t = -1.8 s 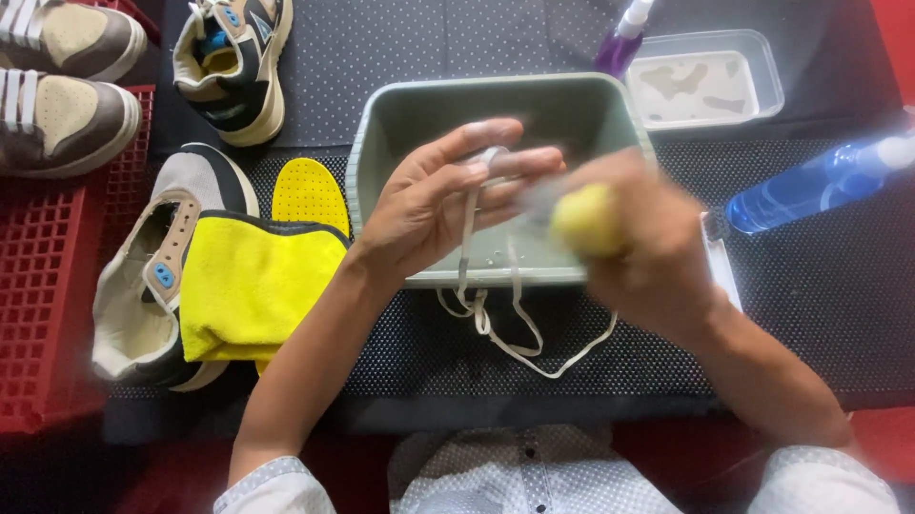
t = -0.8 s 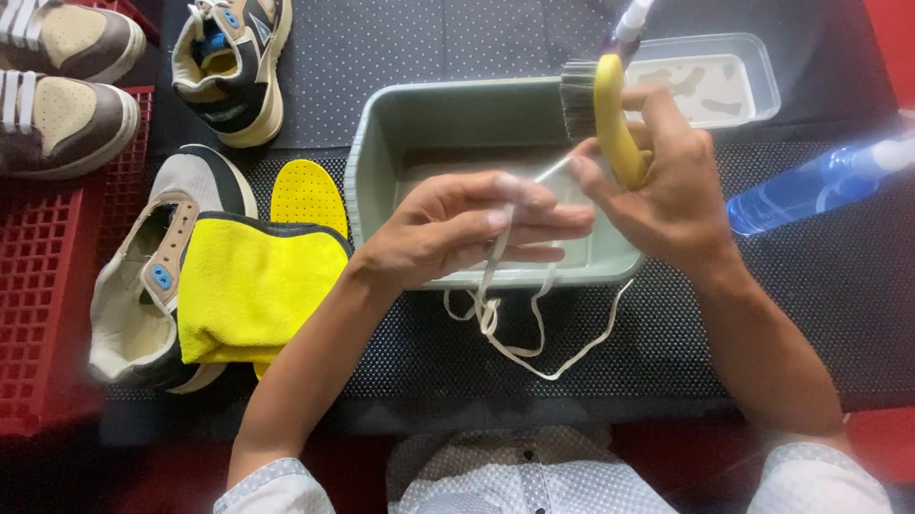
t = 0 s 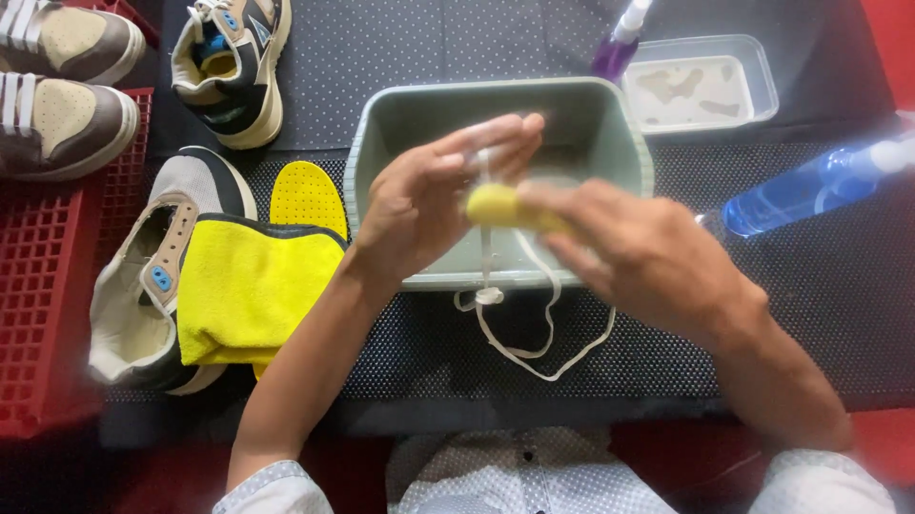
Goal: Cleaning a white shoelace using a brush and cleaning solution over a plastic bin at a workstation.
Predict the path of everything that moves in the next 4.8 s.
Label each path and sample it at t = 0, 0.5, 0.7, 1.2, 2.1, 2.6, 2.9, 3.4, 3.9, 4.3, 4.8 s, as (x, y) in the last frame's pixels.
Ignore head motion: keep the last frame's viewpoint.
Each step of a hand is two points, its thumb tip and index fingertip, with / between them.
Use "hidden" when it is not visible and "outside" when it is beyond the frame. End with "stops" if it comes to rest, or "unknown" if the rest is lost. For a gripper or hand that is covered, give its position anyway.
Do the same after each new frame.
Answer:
yellow scrub brush: (522, 210) (526, 184) (525, 300) (524, 283) (511, 239) (510, 223) (535, 217) (533, 215) (528, 202) (513, 261) (516, 238)
white shoelace: (488, 297) (491, 306) (482, 277) (482, 310) (482, 309) (478, 307) (486, 309) (472, 308) (470, 309) (469, 305) (485, 309)
left hand: (467, 161)/(524, 120) (477, 154)/(533, 133) (477, 165)/(527, 129) (482, 165)/(525, 130) (482, 165)/(521, 133) (487, 175)/(527, 141) (490, 177)/(529, 145) (485, 170)/(527, 136) (485, 168)/(522, 137) (479, 161)/(516, 130) (485, 166)/(523, 139)
right hand: (548, 253)/(527, 206) (554, 228)/(537, 180) (560, 306)/(521, 272) (561, 289)/(518, 259) (549, 265)/(516, 235) (545, 242)/(521, 213) (579, 251)/(549, 215) (568, 250)/(544, 210) (561, 243)/(538, 205) (550, 278)/(513, 244) (560, 265)/(529, 225)

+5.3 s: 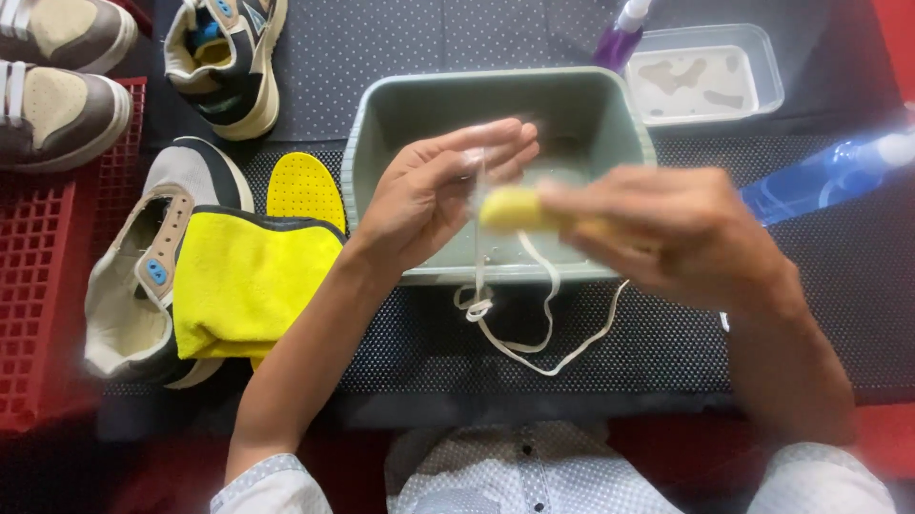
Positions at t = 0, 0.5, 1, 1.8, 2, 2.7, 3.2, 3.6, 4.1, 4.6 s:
yellow scrub brush: (532, 211) (532, 225) (535, 229) (496, 227) (527, 212) (504, 194) (547, 187) (539, 252) (702, 57) (734, 49)
white shoelace: (479, 306) (479, 304) (482, 303) (483, 298) (483, 298) (481, 303) (496, 290) (466, 295) (467, 302) (465, 303)
left hand: (479, 161)/(519, 129) (479, 157)/(518, 128) (482, 155)/(519, 126) (462, 139)/(492, 109) (472, 144)/(507, 116) (474, 141)/(510, 117) (481, 152)/(516, 124) (461, 134)/(494, 105) (482, 156)/(524, 134) (482, 149)/(529, 141)
right hand: (567, 248)/(543, 205) (569, 255)/(537, 211) (572, 259)/(543, 213) (522, 264)/(506, 224) (551, 260)/(540, 208) (529, 245)/(529, 194) (570, 238)/(558, 180) (579, 287)/(548, 238) (708, 101)/(724, 86) (739, 113)/(745, 94)

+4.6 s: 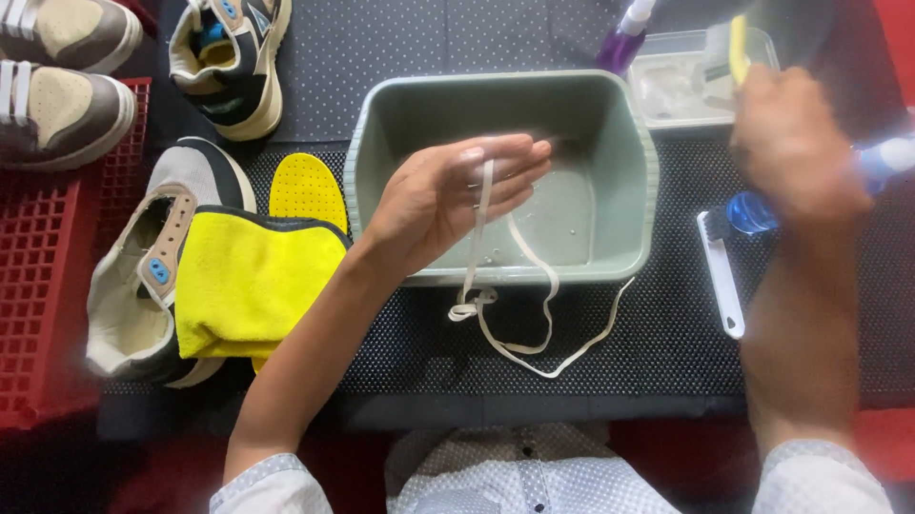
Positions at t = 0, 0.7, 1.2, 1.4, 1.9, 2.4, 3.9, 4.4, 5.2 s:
yellow scrub brush: (738, 54) (517, 241) (512, 248) (522, 191) (547, 216) (531, 251) (527, 181) (533, 175) (529, 237)
white shoelace: (467, 306) (473, 301) (478, 292) (482, 295) (493, 293) (489, 293) (478, 297) (481, 292) (482, 291)
left hand: (485, 153)/(533, 145) (470, 147)/(504, 118) (457, 134)/(486, 106) (469, 141)/(500, 117) (477, 150)/(509, 124) (472, 142)/(503, 116) (484, 152)/(519, 125) (475, 144)/(511, 117) (471, 143)/(504, 115)
right hand: (742, 118)/(749, 99) (599, 275)/(525, 220) (571, 265)/(514, 221) (563, 229)/(534, 177) (584, 238)/(550, 195) (578, 269)/(535, 232) (570, 213)/(542, 172) (570, 206)/(545, 157) (567, 255)/(524, 219)

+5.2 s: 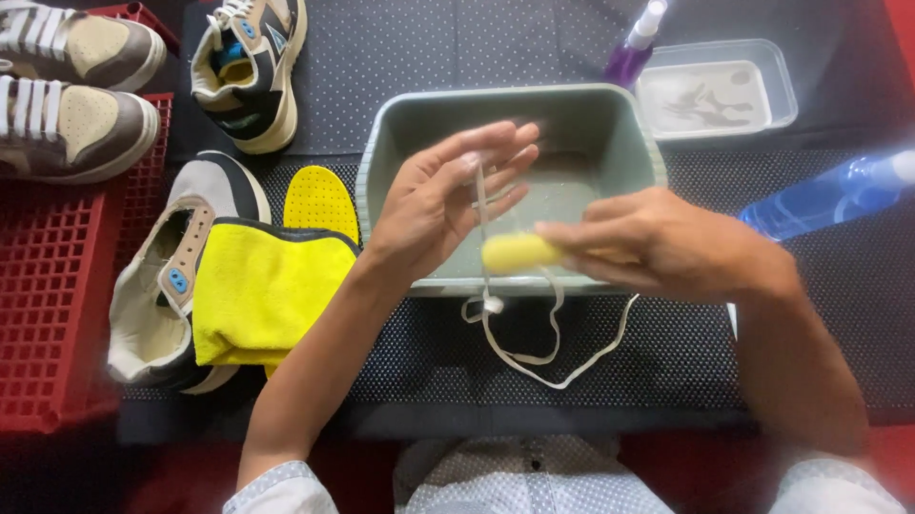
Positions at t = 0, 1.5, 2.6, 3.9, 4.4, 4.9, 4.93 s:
yellow scrub brush: (538, 251) (552, 320) (533, 238) (542, 197) (536, 208) (532, 235) (532, 249)
right hand: (575, 269)/(532, 233) (602, 320)/(547, 294) (572, 253)/(537, 223) (575, 236)/(551, 190) (568, 236)/(544, 196) (573, 257)/(544, 224) (574, 267)/(539, 236)

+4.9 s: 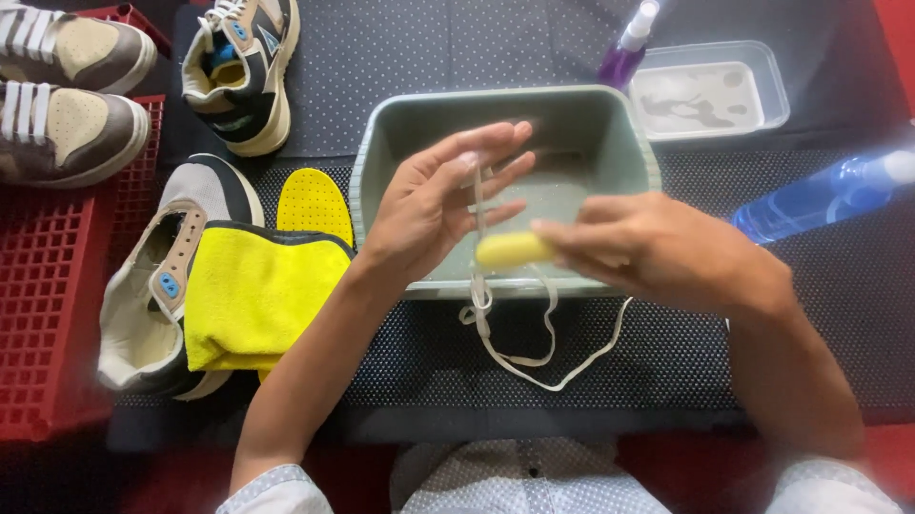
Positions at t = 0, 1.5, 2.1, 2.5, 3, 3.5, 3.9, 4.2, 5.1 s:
yellow scrub brush: (526, 250) (498, 410) (515, 232) (542, 185) (540, 191) (520, 294) (528, 331) (527, 206) (577, 174)
white shoelace: (480, 298) (494, 302) (492, 309) (480, 321) (496, 299) (486, 328) (478, 303) (480, 317) (480, 315)
left hand: (479, 159)/(512, 133) (482, 162)/(516, 135) (478, 163)/(515, 133) (481, 159)/(524, 158) (487, 164)/(529, 148) (487, 173)/(528, 146) (482, 164)/(517, 134) (495, 175)/(533, 152) (509, 219)/(551, 226)
right hand: (568, 267)/(533, 236) (512, 372)/(499, 357) (557, 264)/(525, 218) (568, 223)/(549, 162) (573, 232)/(550, 182) (573, 309)/(536, 271) (582, 323)/(524, 316) (567, 246)/(540, 205) (549, 235)/(545, 195)

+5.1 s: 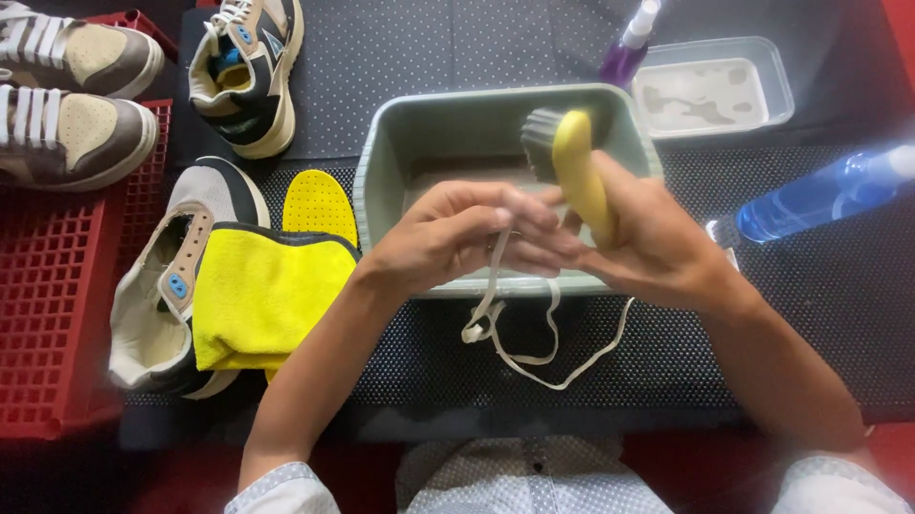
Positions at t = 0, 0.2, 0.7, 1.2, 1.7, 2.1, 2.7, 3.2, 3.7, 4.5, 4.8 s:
yellow scrub brush: (579, 174) (599, 175) (636, 150) (550, 219) (540, 245) (548, 218) (554, 338) (562, 437) (540, 438) (503, 311) (493, 334)
white shoelace: (483, 314) (487, 308) (488, 300) (491, 299) (492, 298) (494, 297) (494, 292) (494, 284) (495, 266) (486, 232) (475, 232)
left hand: (511, 219)/(552, 225) (500, 200)/(546, 193) (501, 191)/(546, 163) (490, 181)/(532, 155) (482, 187)/(527, 154) (483, 192)/(534, 155) (482, 182)/(530, 148) (481, 184)/(530, 150) (485, 187)/(533, 154) (490, 182)/(531, 143) (485, 175)/(525, 135)
right hand: (551, 235)/(547, 195) (565, 238)/(580, 208) (603, 225)/(620, 168) (582, 258)/(553, 210) (570, 273)/(545, 238) (573, 260)/(549, 211) (567, 334)/(582, 322) (590, 409)/(592, 409) (570, 430)/(565, 414) (528, 291)/(484, 272) (497, 306)/(478, 287)

